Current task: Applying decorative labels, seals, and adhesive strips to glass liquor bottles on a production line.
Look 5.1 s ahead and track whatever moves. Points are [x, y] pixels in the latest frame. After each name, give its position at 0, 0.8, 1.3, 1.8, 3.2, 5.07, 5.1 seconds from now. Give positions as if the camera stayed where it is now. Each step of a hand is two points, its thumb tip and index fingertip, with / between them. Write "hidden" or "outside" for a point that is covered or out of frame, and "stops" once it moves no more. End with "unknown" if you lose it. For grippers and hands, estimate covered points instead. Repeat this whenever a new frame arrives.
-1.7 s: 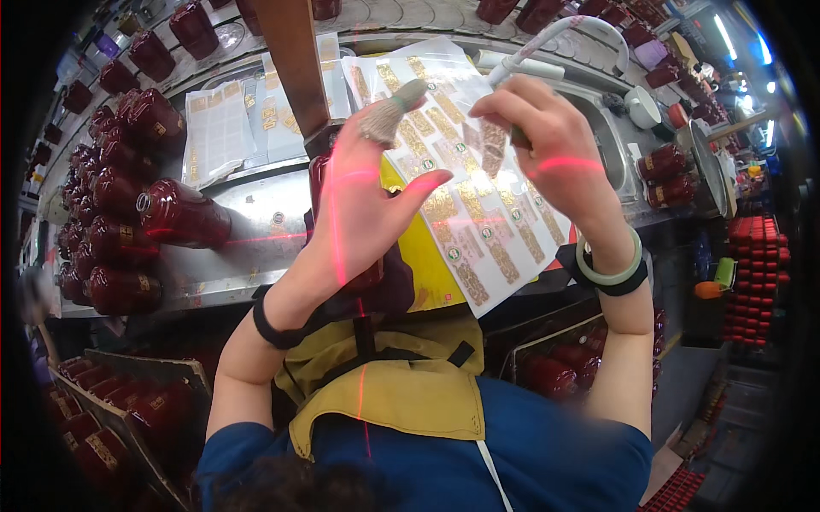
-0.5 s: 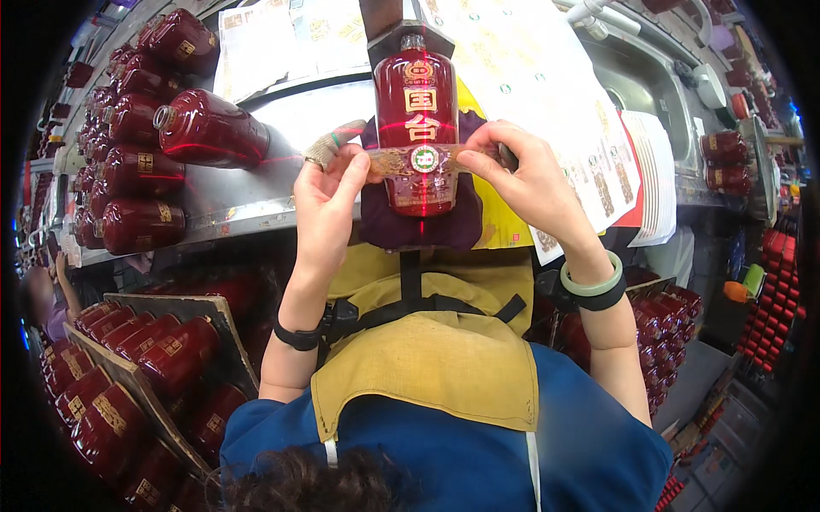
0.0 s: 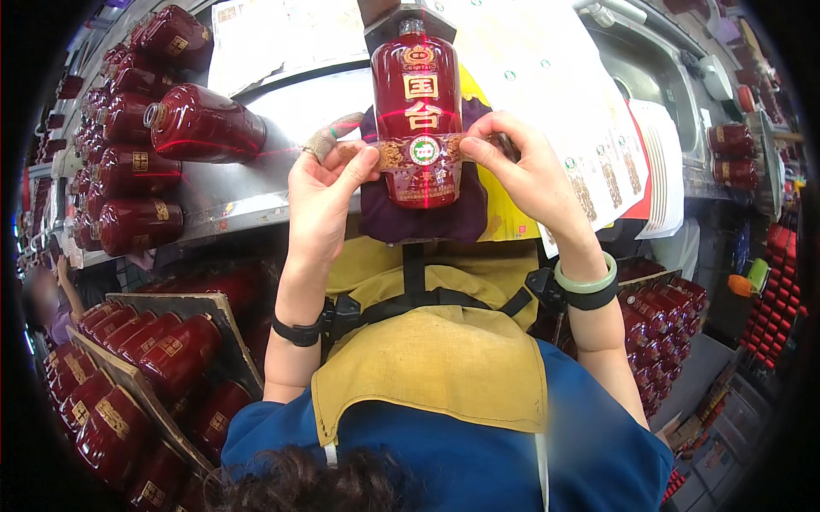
dark green scraper card: [505, 146] [507, 148] [506, 148] [507, 148] [471, 70] [487, 155] [486, 153]
left hand: [369, 153]/[359, 118] [377, 152]/[365, 127] [377, 151]/[366, 127] [375, 151]/[366, 128] [431, 163]/[347, 93] [412, 177]/[372, 104] [412, 177]/[372, 104]
right hand: [462, 147]/[471, 147] [462, 148]/[471, 147] [463, 147]/[471, 146] [464, 149]/[473, 148] [511, 78]/[486, 43] [453, 172]/[466, 116] [456, 170]/[471, 114]

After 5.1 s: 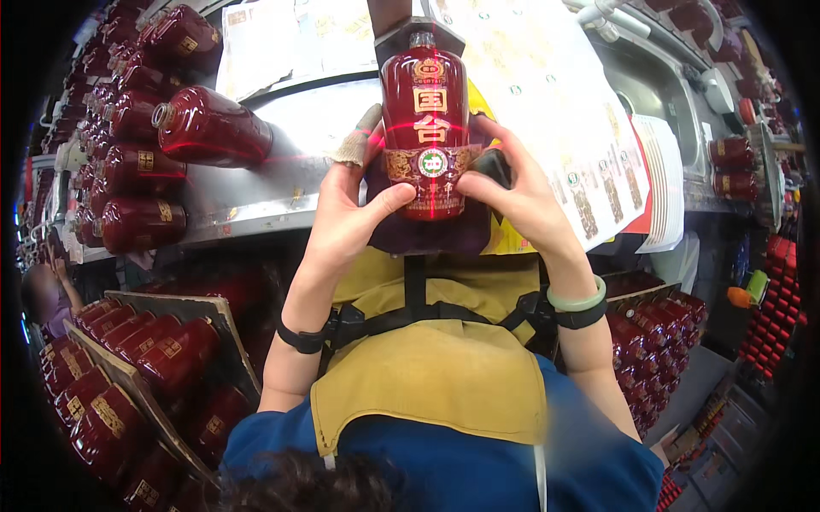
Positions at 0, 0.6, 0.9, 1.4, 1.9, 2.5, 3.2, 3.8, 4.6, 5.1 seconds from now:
gold band label with round green emblem: [432, 163] [430, 161] [431, 162] [438, 162] [414, 163] [418, 166] [420, 169] [428, 166] [416, 168] [431, 167]
dark green scraper card: [489, 166] [453, 207] [523, 174] [475, 201] [483, 186] [493, 167] [485, 162] [477, 167] [466, 176] [529, 169]
left hand: [417, 188]/[378, 115] [397, 177]/[374, 119] [425, 254]/[415, 174] [417, 247]/[391, 152] [438, 218]/[374, 142] [434, 219]/[370, 128] [395, 149]/[402, 130] [397, 149]/[398, 123] [386, 197]/[368, 111] [429, 196]/[374, 112]
right hand: [460, 182]/[476, 127] [465, 245]/[448, 237] [526, 179]/[533, 150] [428, 211]/[477, 128] [421, 227]/[467, 127] [442, 158]/[470, 121] [436, 160]/[461, 119] [466, 148]/[482, 115] [470, 163]/[480, 144] [539, 152]/[544, 143]

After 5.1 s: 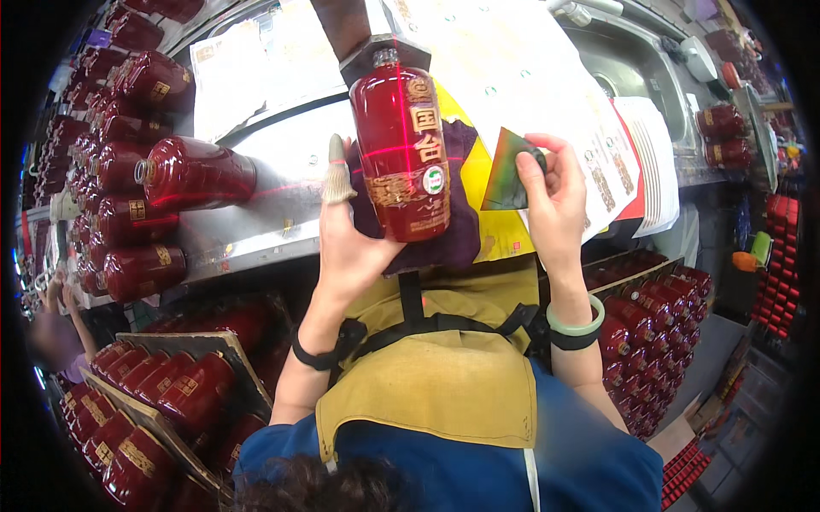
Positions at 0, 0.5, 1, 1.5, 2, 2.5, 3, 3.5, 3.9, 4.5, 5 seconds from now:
dark green scraper card: [511, 173] [471, 190] [470, 187] [455, 194] [474, 121] [377, 240] [424, 104] [382, 238] [402, 157] [443, 239] [457, 196]
left hand: [414, 214]/[348, 139] [378, 185]/[355, 136] [361, 191]/[345, 143] [388, 178]/[362, 131] [434, 240]/[388, 166] [426, 216]/[341, 155] [422, 228]/[347, 161] [419, 221]/[338, 156] [413, 223]/[346, 157] [397, 230]/[358, 159] [384, 197]/[369, 154]
right hand: [519, 155]/[524, 144] [477, 174]/[480, 156] [473, 170]/[478, 153] [453, 175]/[462, 159] [486, 122]/[475, 84] [414, 236]/[402, 231] [449, 127]/[440, 114] [416, 225]/[397, 220] [421, 161]/[415, 147] [466, 247]/[454, 249] [475, 204]/[473, 196]

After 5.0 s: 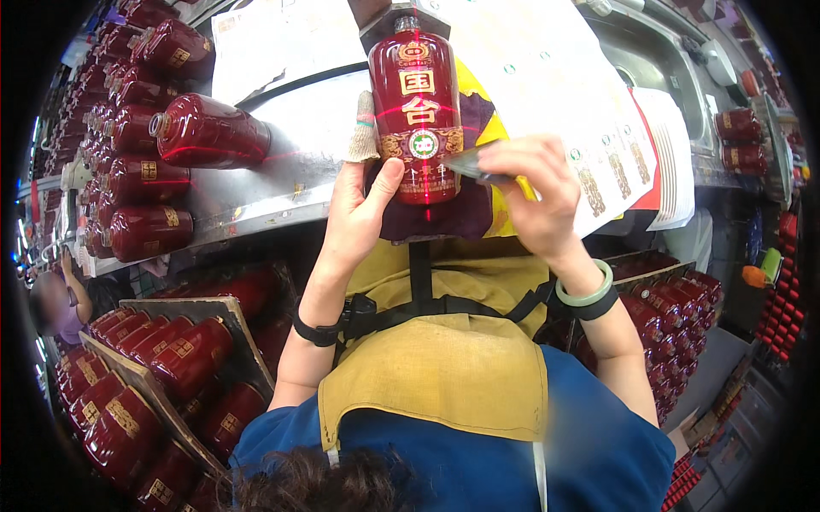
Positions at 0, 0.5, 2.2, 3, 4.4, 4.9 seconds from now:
gold band label with round green emblem: [423, 145] [420, 145] [430, 145] [394, 148] [409, 148] [410, 145]
dark green scraper card: [471, 164] [519, 156] [449, 94] [404, 171] [404, 223] [488, 131]
left hand: [398, 161]/[385, 120] [448, 170]/[397, 120] [433, 189]/[376, 113] [428, 197]/[356, 119] [415, 194]/[374, 118] [418, 186]/[450, 136]
right hand: [489, 174]/[488, 163] [513, 164]/[527, 150] [494, 105]/[474, 92] [430, 165]/[421, 151] [430, 242]/[422, 239] [500, 108]/[505, 96]

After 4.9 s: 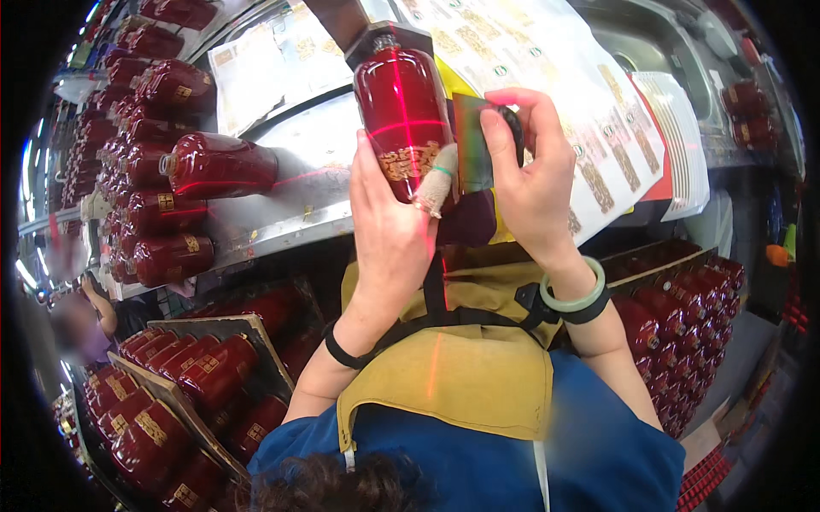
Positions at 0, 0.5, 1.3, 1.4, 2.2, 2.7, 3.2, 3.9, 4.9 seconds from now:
red glass liquor bottle: [405, 123] [421, 130] [416, 134] [416, 134] [416, 134] [416, 134] [416, 134] [415, 124] [412, 133]
gold band label with round green emblem: [409, 161] [429, 160] [430, 168] [430, 168] [430, 168] [430, 168] [430, 168] [433, 164] hidden
dark green scraper card: [479, 141] [526, 134] [552, 141] [560, 138] [629, 103] [590, 120] [590, 165] hidden hidden
left hand: [421, 200]/[445, 149] [423, 217]/[403, 151] [324, 104]/[285, 73] [314, 110]/[276, 79] [309, 97]/[269, 79] [303, 63]/[264, 59] [321, 54]/[289, 67] [300, 112]/[302, 87] [360, 135]/[349, 87]
right hand: [489, 116]/[493, 104] [549, 122]/[545, 109] [515, 132]/[516, 123] [530, 124]/[532, 119] [608, 101]/[604, 88] [565, 117]/[558, 102] [570, 162]/[568, 149] [433, 236]/[392, 216] [438, 107]/[447, 71]

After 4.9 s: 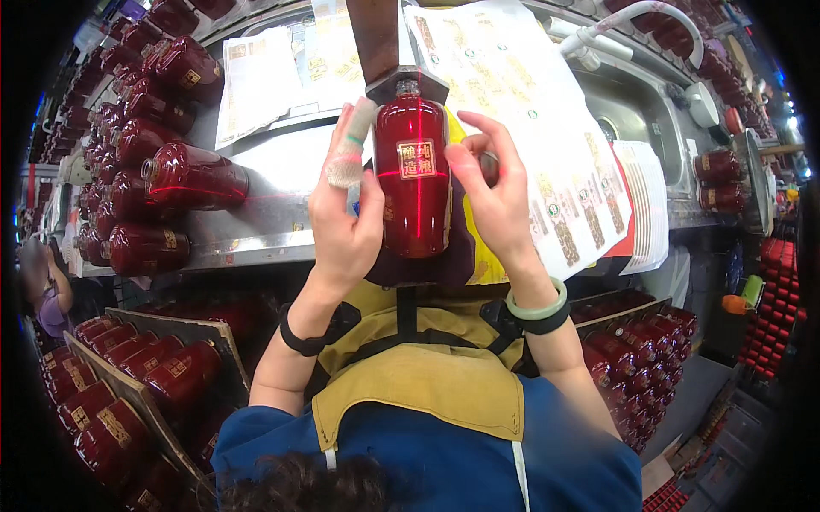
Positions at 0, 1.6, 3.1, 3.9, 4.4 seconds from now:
left hand: [370, 168]/[372, 121] [401, 146]/[397, 126] [408, 137]/[397, 119] stops
right hand: [444, 155]/[457, 122] [421, 156]/[450, 116] [424, 151]/[448, 118] [423, 159]/[450, 119] [425, 164]/[447, 120]

